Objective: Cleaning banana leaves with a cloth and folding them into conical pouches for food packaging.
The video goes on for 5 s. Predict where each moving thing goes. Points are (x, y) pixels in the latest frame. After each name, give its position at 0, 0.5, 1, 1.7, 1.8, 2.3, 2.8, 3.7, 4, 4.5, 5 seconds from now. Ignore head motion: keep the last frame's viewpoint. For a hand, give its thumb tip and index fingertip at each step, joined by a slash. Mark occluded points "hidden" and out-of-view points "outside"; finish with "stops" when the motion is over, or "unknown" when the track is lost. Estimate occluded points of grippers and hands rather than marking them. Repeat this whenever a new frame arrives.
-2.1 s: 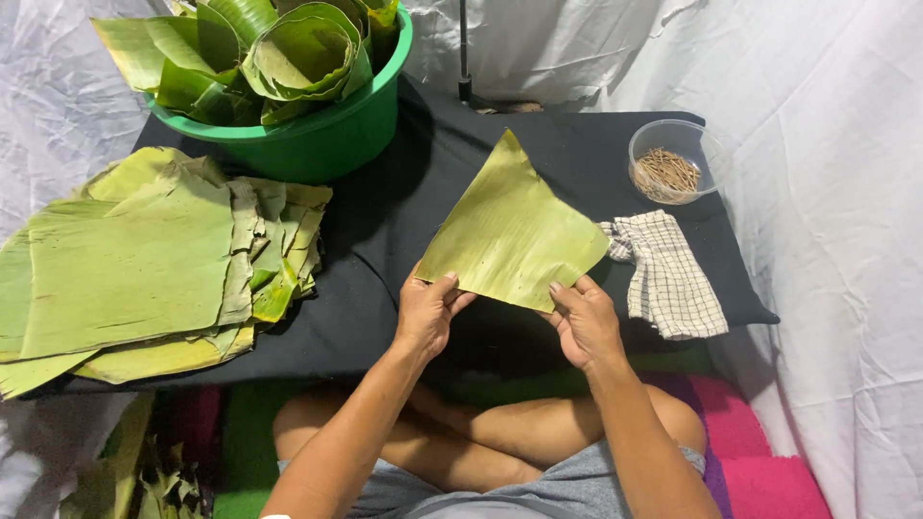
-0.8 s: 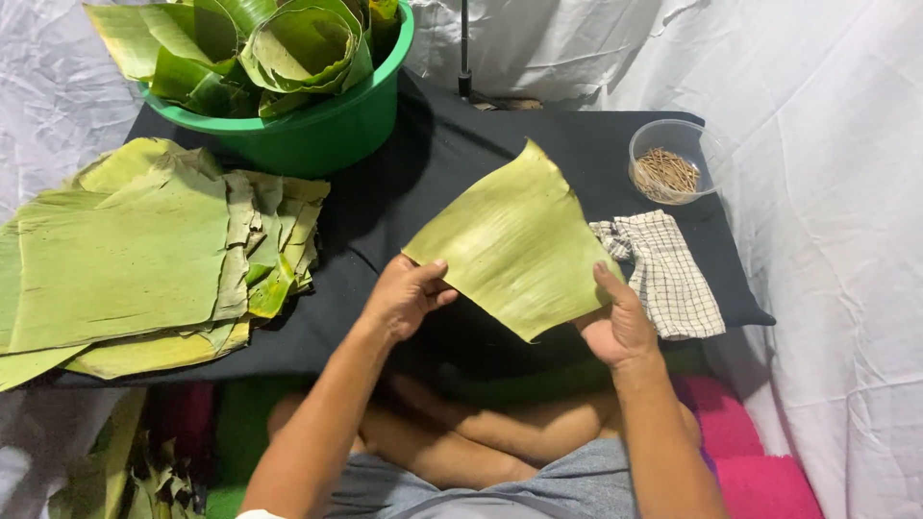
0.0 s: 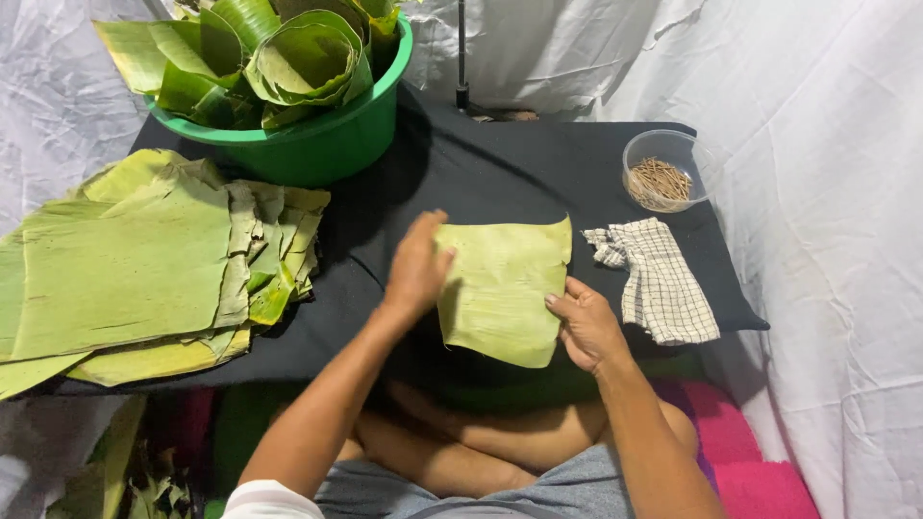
left hand: (448, 254)/(442, 217) (489, 297)/(488, 272) (477, 270)/(481, 259) (473, 252)/(486, 240) (473, 249)/(485, 238) (474, 251)/(482, 239) (462, 255)/(463, 242) (459, 256)/(472, 243) (463, 255)/(471, 241) (457, 259)/(472, 237) (470, 272)/(478, 252)
right hand: (545, 298)/(546, 276) (543, 269)/(550, 246) (542, 282)/(510, 259) (537, 289)/(512, 277) (540, 303)/(526, 257) (524, 302)/(539, 257) (531, 273)/(516, 274) (536, 301)/(564, 254) (518, 325)/(548, 301) (531, 283)/(531, 300) (535, 292)/(539, 309)

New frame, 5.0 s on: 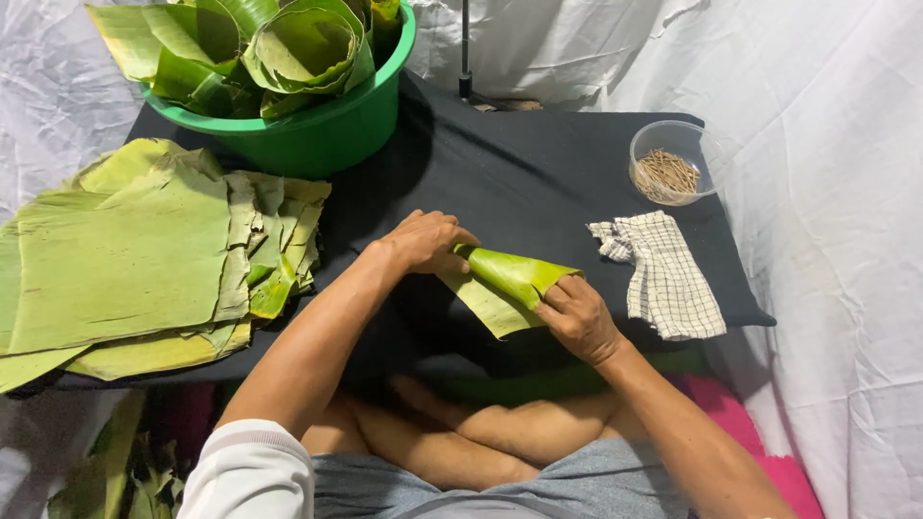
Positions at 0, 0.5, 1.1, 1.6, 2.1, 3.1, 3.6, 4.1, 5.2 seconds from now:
trimmed banana leaf sheet: (508, 283) (503, 264) (508, 222) (480, 228) (488, 236) (485, 263) (481, 281) (479, 281) (475, 288)
left hand: (467, 270)/(476, 248) (462, 269)/(463, 250) (501, 266)/(485, 239) (499, 276)/(506, 240) (467, 233)/(436, 169) (456, 273)/(443, 264) (469, 276)/(452, 206) (473, 268)/(450, 209) (454, 269)/(438, 235)
right hand: (534, 291)/(538, 308) (569, 264)/(567, 248) (525, 283)/(527, 270) (497, 311)/(504, 274) (530, 308)/(532, 267) (538, 316)/(529, 288) (527, 298)/(511, 264) (501, 289)/(490, 256) (507, 284)/(493, 280)

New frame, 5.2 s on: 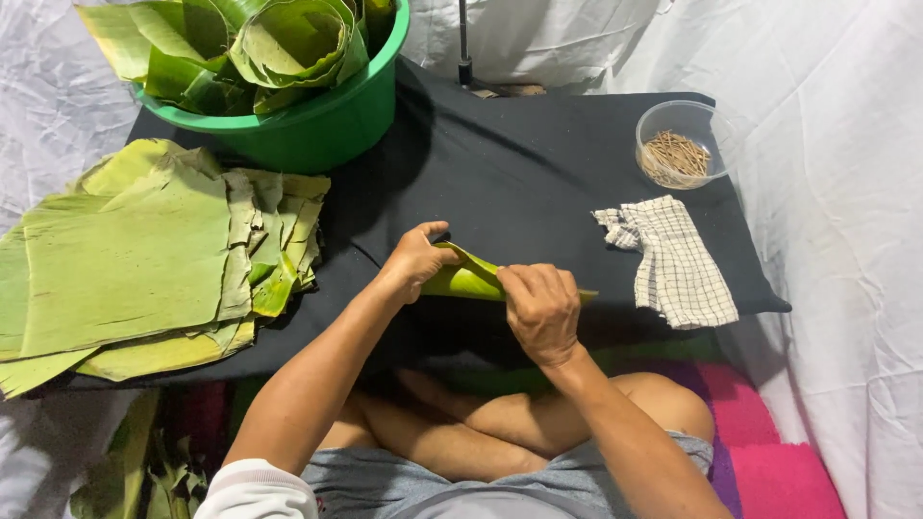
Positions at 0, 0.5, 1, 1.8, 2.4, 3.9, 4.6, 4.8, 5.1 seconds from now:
trimmed banana leaf sheet: (479, 278) (477, 276) (489, 268) (484, 267) (478, 257) (476, 264) (501, 226) (483, 230) (486, 241)
left hand: (458, 259)/(441, 225) (471, 253)/(465, 231) (457, 249)/(449, 221) (452, 263)/(446, 218) (454, 231)/(438, 194) (451, 245)/(439, 201) (470, 231)/(414, 191) (511, 244)/(480, 223) (526, 290)/(516, 257)
right hand: (510, 274)/(495, 270) (505, 277)/(492, 274) (543, 288)/(543, 259) (553, 287)/(542, 273) (541, 283)/(516, 271) (529, 293)/(500, 285) (548, 283)/(554, 267) (539, 296)/(543, 281) (550, 316)/(555, 298)

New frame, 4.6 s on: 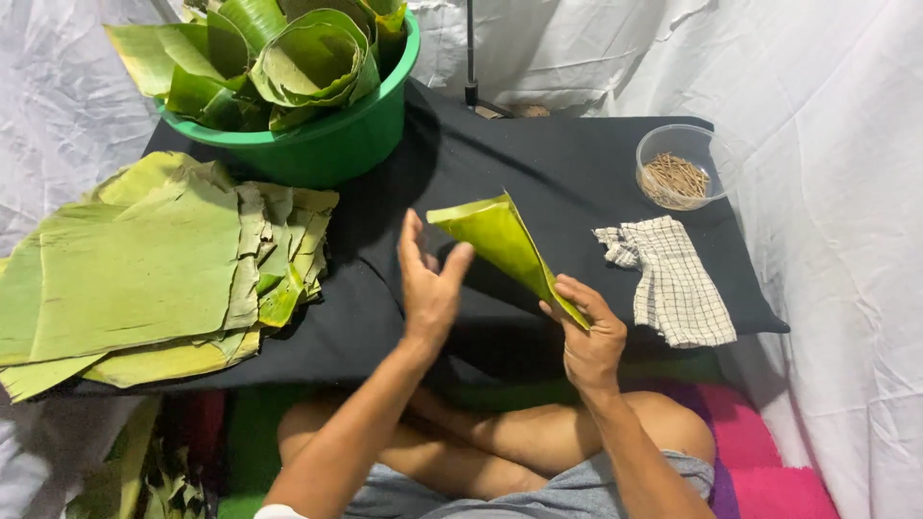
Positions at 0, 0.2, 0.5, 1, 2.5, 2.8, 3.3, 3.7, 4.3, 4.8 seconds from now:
trimmed banana leaf sheet: (505, 245) (487, 249) (490, 259) (508, 320) (480, 295) (472, 295) (463, 292) (478, 285) (472, 290) (466, 293)
left hand: (475, 248)/(422, 208) (514, 262)/(484, 241) (529, 307)/(519, 275) (505, 267)/(544, 285) (467, 296)/(461, 234) (475, 285)/(465, 234) (467, 272)/(450, 231) (478, 269)/(462, 225) (469, 272)/(463, 231) (476, 270)/(477, 229)
right hand: (549, 302)/(555, 286) (540, 315)/(544, 300) (551, 335)/(556, 317) (555, 345)/(563, 324) (525, 310)/(511, 291) (506, 301)/(489, 282) (497, 296)/(475, 276) (519, 288)/(500, 276) (544, 284)/(541, 263) (535, 289)/(531, 274)

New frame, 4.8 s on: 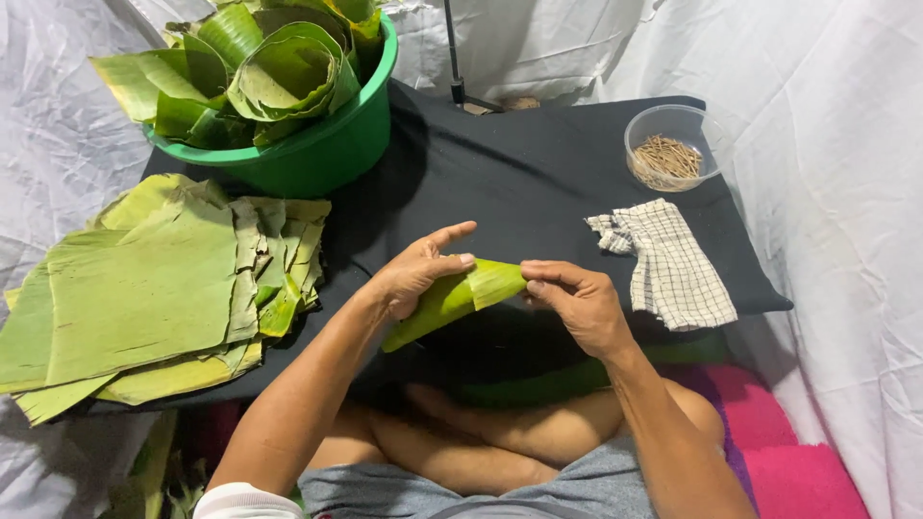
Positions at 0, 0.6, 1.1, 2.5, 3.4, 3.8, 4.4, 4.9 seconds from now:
trimmed banana leaf sheet: (461, 293) (463, 295) (466, 296) (491, 290) (545, 339) (463, 271) (460, 264) (458, 259)
left hand: (470, 268)/(469, 227) (471, 284)/(470, 227) (473, 296)/(474, 229) (496, 309)/(477, 218) (536, 379)/(468, 269) (533, 309)/(519, 263) (496, 280)/(487, 264) (494, 270)/(496, 259)
right hand: (529, 283)/(524, 268) (546, 288)/(543, 256) (535, 295)/(532, 275) (533, 305)/(518, 281) (562, 322)/(558, 298) (524, 324)/(529, 290) (526, 321)/(529, 284) (516, 337)/(500, 313)

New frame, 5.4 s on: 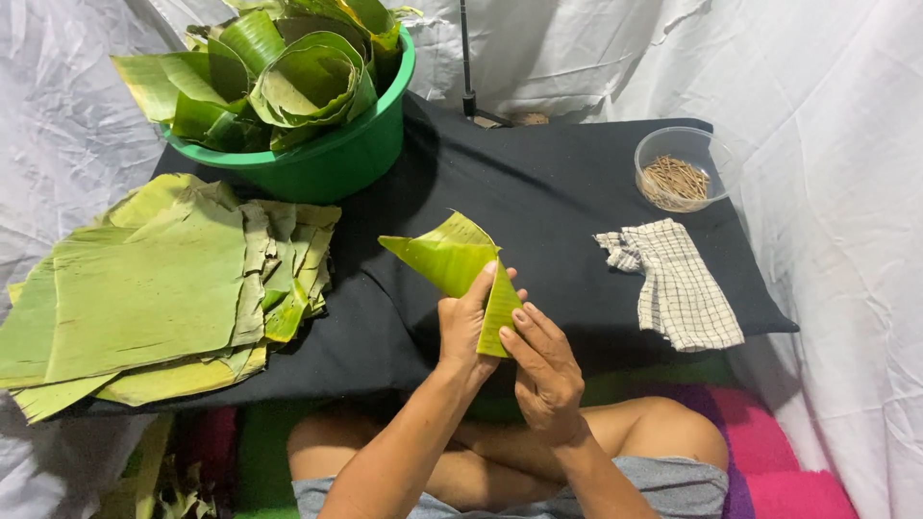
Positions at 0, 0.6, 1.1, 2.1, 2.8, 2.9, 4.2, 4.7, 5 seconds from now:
trimmed banana leaf sheet: (464, 267) (466, 269) (469, 268) (483, 266) (483, 296) (484, 297) (478, 311) (487, 313) (486, 313)
left hand: (488, 268)/(498, 267) (499, 278)/(497, 278) (500, 292)/(474, 268) (457, 257)/(450, 244) (470, 324)/(479, 296) (477, 318)/(484, 287) (470, 295)/(464, 249) (479, 305)/(480, 245) (480, 307)/(481, 245)
right hand: (515, 353)/(501, 334) (516, 353)/(505, 337) (510, 358)/(499, 343) (530, 329)/(520, 315) (534, 318)/(517, 308) (527, 317)/(511, 308) (555, 309)/(562, 273) (555, 308)/(551, 287) (552, 310)/(551, 289)

